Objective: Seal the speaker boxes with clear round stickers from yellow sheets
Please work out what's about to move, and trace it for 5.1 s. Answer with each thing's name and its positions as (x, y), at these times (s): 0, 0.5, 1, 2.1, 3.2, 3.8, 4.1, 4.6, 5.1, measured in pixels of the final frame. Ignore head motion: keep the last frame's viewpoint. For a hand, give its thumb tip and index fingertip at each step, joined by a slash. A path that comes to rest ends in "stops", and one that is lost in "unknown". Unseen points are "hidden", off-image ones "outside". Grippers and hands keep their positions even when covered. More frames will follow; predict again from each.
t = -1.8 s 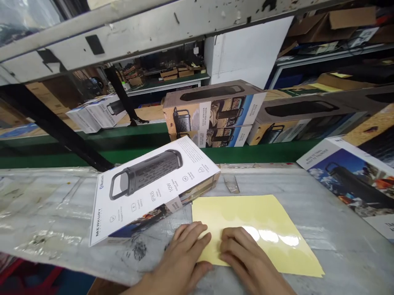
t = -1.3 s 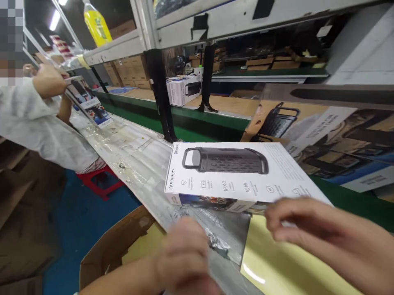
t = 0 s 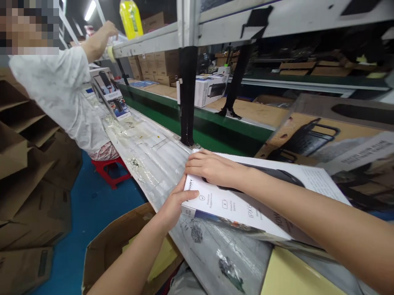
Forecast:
white speaker box: (259, 198) (229, 190) (237, 189) (133, 186) (196, 144) stops
stack of yellow sticker sheets: (299, 275) (299, 275) (299, 275) (299, 275) outside outside outside outside outside
left hand: (198, 191)/(192, 169) (202, 181)/(187, 164) (203, 169)/(185, 151) (59, 199)/(69, 193) outside outside outside outside/(319, 281) outside/(312, 281)
right hand: (194, 171)/(186, 177) (262, 175)/(245, 164) (371, 253)/(364, 209) (187, 192)/(195, 148) unknown

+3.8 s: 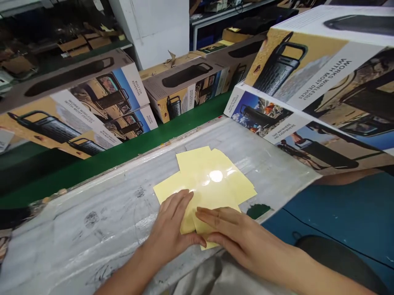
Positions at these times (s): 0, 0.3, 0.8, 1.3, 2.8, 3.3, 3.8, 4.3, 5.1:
clear round sticker: hidden hidden hidden hidden hidden hidden (203, 222) (179, 106) (164, 94)
left hand: (204, 239)/(194, 196) (185, 215)/(192, 200) (177, 202)/(174, 187) (178, 201)/(175, 190) (176, 202)/(175, 195) (175, 199)/(175, 194) (171, 200)/(179, 194) (171, 112)/(166, 94) (160, 107)/(159, 96)
right hand: (211, 226)/(192, 207) (214, 190)/(205, 179) (213, 213)/(208, 200) (184, 181)/(182, 186) (176, 220)/(176, 229) (173, 226)/(173, 233) (202, 222)/(208, 225) (179, 102)/(180, 100) (168, 91)/(165, 91)

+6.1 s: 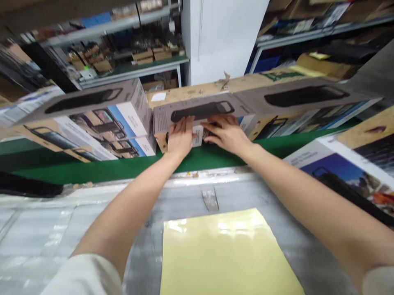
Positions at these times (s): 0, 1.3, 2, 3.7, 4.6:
gray-topped speaker box: (202, 119) (202, 119) (202, 119) (178, 139) hidden
clear round sticker: hidden hidden hidden (162, 170) (116, 129)
left hand: (193, 132)/(193, 116) (193, 262)/(195, 226) (191, 262)/(191, 246) (131, 138)/(133, 131) unknown
right hand: (203, 135)/(200, 122) (198, 245)/(197, 250) (206, 244)/(208, 257) (155, 163)/(159, 158) (117, 130)/(113, 126)

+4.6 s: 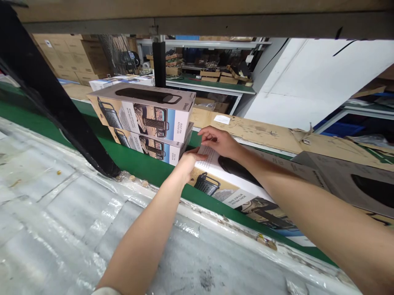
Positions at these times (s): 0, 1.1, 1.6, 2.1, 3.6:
gray-topped speaker box: hidden (240, 178) (264, 193) (264, 193) (245, 182)
right hand: (201, 143)/(197, 137) (199, 140)/(191, 138) outside outside unknown

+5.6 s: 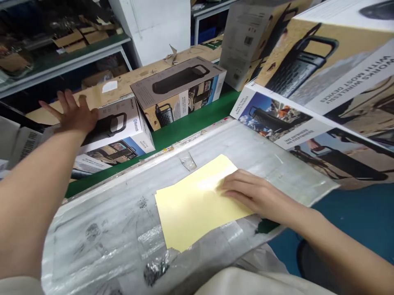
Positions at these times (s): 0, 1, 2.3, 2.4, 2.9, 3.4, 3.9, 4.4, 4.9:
gray-topped speaker box: (105, 138) (78, 154) (78, 154) (78, 154) (78, 154) (57, 160) (34, 164) (24, 168) (20, 169)
clear round sticker: hidden hidden hidden hidden (215, 198) (183, 167) (80, 130) (82, 133) (85, 140)
left hand: (100, 103)/(91, 98) (184, 198)/(192, 195) (184, 198)/(194, 192) (185, 198)/(195, 193) (191, 203)/(200, 197) (110, 138)/(105, 130) (86, 141)/(83, 133) (83, 141)/(79, 134) (79, 143)/(70, 134)
right hand: (227, 190)/(218, 191) (209, 192)/(204, 200) (212, 193)/(206, 198) (214, 193)/(201, 195) (217, 200)/(224, 204) (179, 164)/(181, 156) (78, 129)/(80, 123) (73, 132)/(81, 125) (77, 133)/(79, 132)

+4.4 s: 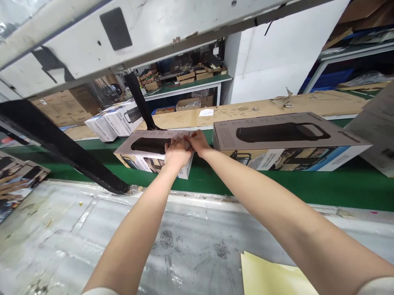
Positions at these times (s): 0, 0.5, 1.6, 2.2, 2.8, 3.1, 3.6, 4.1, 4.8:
left hand: (189, 148)/(186, 141) (185, 148)/(181, 138) (192, 147)/(186, 148) outside outside outside (242, 152)/(242, 140) (239, 154)/(237, 141) (271, 167)/(256, 143)
right hand: (184, 137)/(192, 135) (187, 140)/(188, 139) outside outside outside outside (259, 149)/(247, 139) (248, 153)/(241, 133) outside

